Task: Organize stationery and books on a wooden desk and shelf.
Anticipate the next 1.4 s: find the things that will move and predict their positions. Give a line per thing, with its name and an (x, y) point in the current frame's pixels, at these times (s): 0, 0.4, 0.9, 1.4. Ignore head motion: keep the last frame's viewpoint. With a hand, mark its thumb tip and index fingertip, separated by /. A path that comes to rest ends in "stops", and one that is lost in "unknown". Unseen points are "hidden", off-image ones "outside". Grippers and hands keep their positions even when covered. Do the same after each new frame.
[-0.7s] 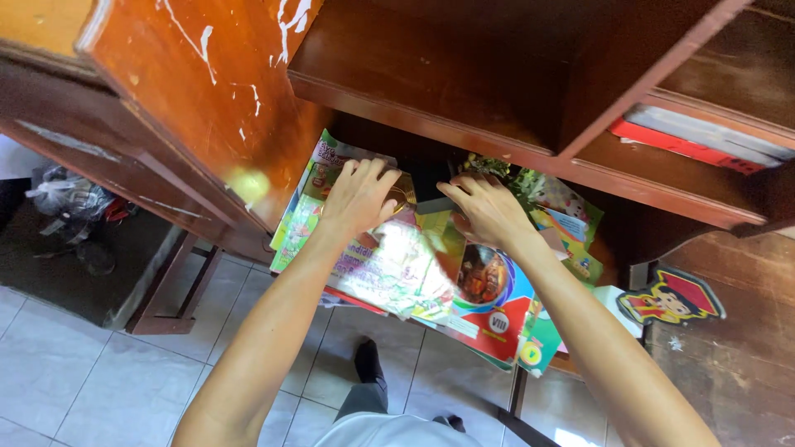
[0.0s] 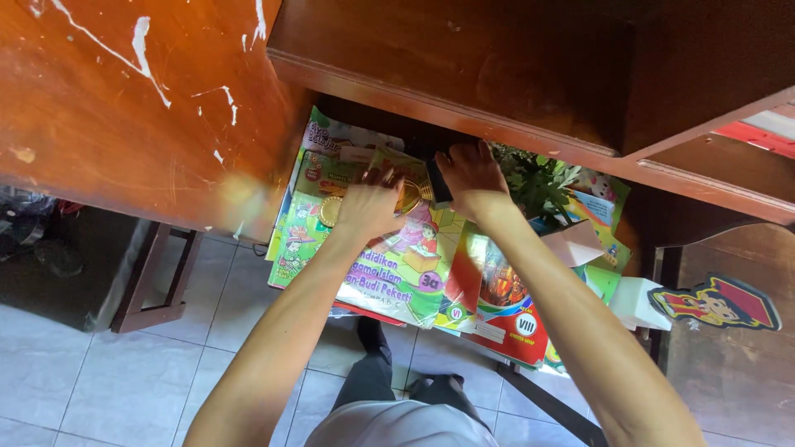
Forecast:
gold trophy with black base: (397, 190) (401, 203) (413, 228) (453, 240)
left hand: (401, 220)/(399, 169) (403, 224)/(404, 174) (437, 264)/(453, 231) (459, 325)/(458, 324)
right hand: (454, 208)/(442, 155) (458, 216)/(450, 165) (481, 272)/(502, 213) (496, 307)/(522, 252)

